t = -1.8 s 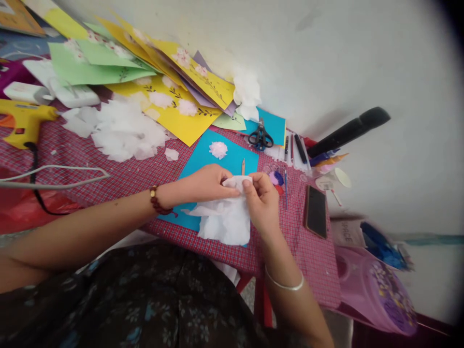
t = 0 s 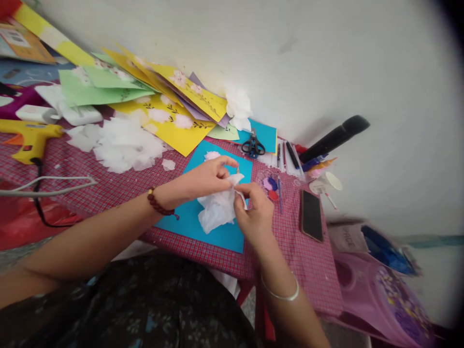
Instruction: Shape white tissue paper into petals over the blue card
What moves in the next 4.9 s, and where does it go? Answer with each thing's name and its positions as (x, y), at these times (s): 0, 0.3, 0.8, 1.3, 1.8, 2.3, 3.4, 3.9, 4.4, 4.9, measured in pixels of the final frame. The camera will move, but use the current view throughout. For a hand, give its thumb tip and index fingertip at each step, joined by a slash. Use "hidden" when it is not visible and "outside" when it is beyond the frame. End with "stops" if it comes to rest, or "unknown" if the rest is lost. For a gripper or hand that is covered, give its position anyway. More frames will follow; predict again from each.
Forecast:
white tissue paper sheet: (220, 206) (235, 189) (224, 193) (214, 202) (216, 198) (210, 198) (198, 207) (203, 207) (204, 198) (231, 173)
left hand: (234, 182)/(239, 169) (231, 175)/(248, 155) (218, 191)/(223, 172) (222, 178)/(215, 183) (218, 194)/(212, 199) (196, 185)/(205, 167) (192, 212)/(183, 218) (184, 218)/(181, 222) (199, 174)/(200, 149) (237, 161)/(246, 148)
right hand: (238, 196)/(233, 192) (234, 192)/(236, 186) (238, 189)/(242, 197) (235, 192)/(236, 198) (228, 193)/(227, 193) (232, 191)/(237, 200) (218, 205)/(221, 186) (217, 189)/(224, 197) (225, 188)/(228, 196) (246, 181)/(244, 185)

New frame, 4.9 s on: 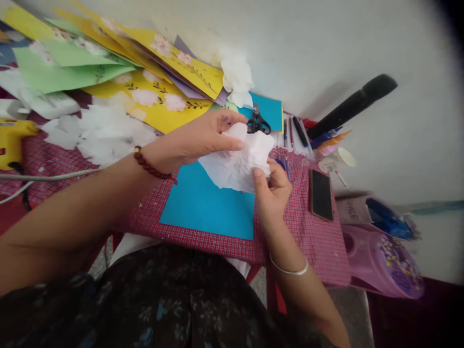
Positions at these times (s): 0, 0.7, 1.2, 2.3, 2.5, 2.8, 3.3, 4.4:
white tissue paper sheet: (236, 160) (226, 174) (225, 170) (232, 174) (232, 172) (244, 168) (241, 173) (235, 178)
crumpled white tissue piece: hidden hidden hidden hidden hidden (212, 194) (200, 185) hidden
left hand: (242, 146)/(251, 129) (218, 169)/(235, 149) (198, 178)/(198, 151) (234, 183)/(228, 165) (236, 189)/(232, 166) (220, 199)/(232, 175) (225, 178)/(216, 174) (224, 158)/(221, 159)
right hand: (254, 169)/(252, 173) (235, 174)/(238, 181) (242, 176)/(246, 182) (234, 177)/(233, 190) (235, 176)/(235, 192) (247, 168)/(251, 187) (248, 170)/(250, 186) (245, 178)/(238, 164)

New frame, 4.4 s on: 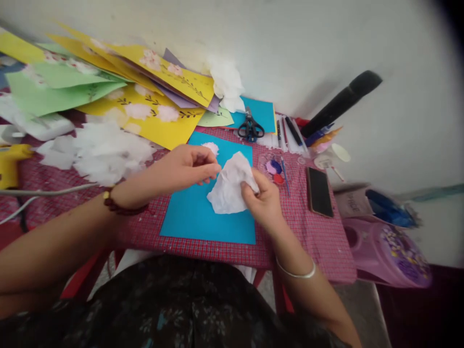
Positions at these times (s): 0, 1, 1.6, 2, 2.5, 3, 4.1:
white tissue paper sheet: (233, 185) (234, 209) (224, 213) (221, 217) (221, 225) (216, 220) (216, 220)
left hand: (220, 168)/(218, 167) (208, 153)/(196, 167) (232, 201)/(230, 200) (229, 191)/(219, 192) (231, 199)/(233, 193) (226, 178)/(225, 186) (226, 184)/(216, 194)
right hand: (243, 184)/(235, 170) (251, 181)/(256, 193) (238, 194)/(248, 204) (234, 201)/(242, 207) (226, 200)/(239, 209) (221, 208)/(229, 213) (232, 191)/(237, 195)

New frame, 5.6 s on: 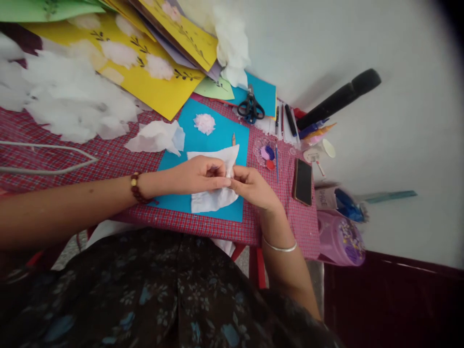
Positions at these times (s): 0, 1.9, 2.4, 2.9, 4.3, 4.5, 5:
white tissue paper sheet: (215, 189) (220, 169) (206, 164) (190, 159) (199, 148) (200, 146) (202, 145)
small white tissue sheet: hidden (251, 173) (244, 171) (223, 180) (223, 190) stops
left hand: (229, 183)/(219, 184) (211, 176)/(190, 173) unknown
right hand: (222, 183)/(231, 188) (260, 155)/(268, 168) (248, 168)/(256, 176) (235, 163)/(233, 161) (223, 165)/(225, 174) (225, 164)/(226, 175) (228, 163)/(229, 172)

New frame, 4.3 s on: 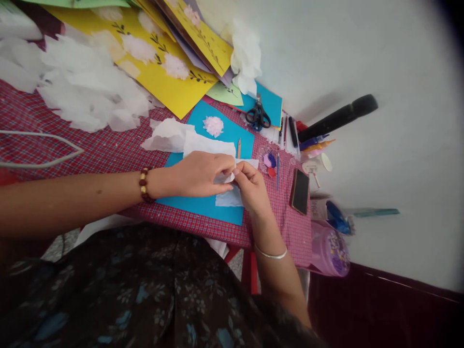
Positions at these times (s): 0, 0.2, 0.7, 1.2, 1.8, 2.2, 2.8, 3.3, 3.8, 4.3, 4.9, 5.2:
white tissue paper sheet: (210, 150) (211, 148) (214, 147) (214, 146) (211, 186) (214, 162) (214, 192) (205, 199) (209, 190) (207, 194) (215, 188) (213, 195)
left hand: (229, 184)/(222, 178) (229, 175)/(225, 179) (227, 178)/(224, 184) (220, 178)/(220, 182) (223, 178)/(217, 182) (231, 185)/(215, 184) (222, 179)/(247, 162) (228, 179)/(212, 181) (228, 159)/(211, 168) (229, 163)/(225, 167) (226, 163)/(231, 146) (230, 172)/(226, 172)
right hand: (232, 168)/(232, 178) (233, 168)/(233, 178) (237, 167)/(236, 176) (235, 170)/(232, 178) (231, 174)/(234, 178) (233, 176)/(232, 170) (230, 180)/(231, 178) (237, 173)/(240, 169) (233, 173)/(234, 180) (229, 175)/(232, 184) (239, 167)/(240, 180) (232, 172)/(234, 187)

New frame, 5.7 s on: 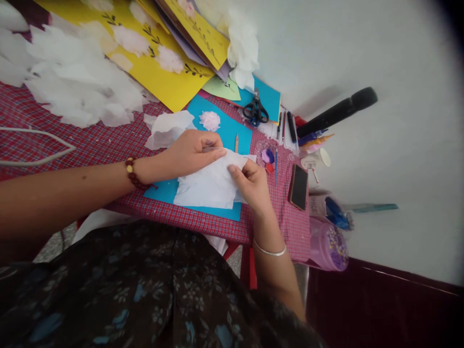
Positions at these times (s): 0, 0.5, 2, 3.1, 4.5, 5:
white tissue paper sheet: (210, 182) (210, 187) (214, 181) (214, 186) (203, 146) (216, 169)
left hand: (224, 151)/(216, 158) (221, 166)/(234, 154) (224, 164)/(219, 169) (226, 168)/(218, 177) (205, 107)/(195, 113) (227, 162)/(216, 167)
right hand: (231, 166)/(231, 171) (229, 167)/(226, 176) (233, 161)/(236, 171) (233, 162)/(228, 171) (225, 167)/(227, 181) (230, 170)/(234, 182)

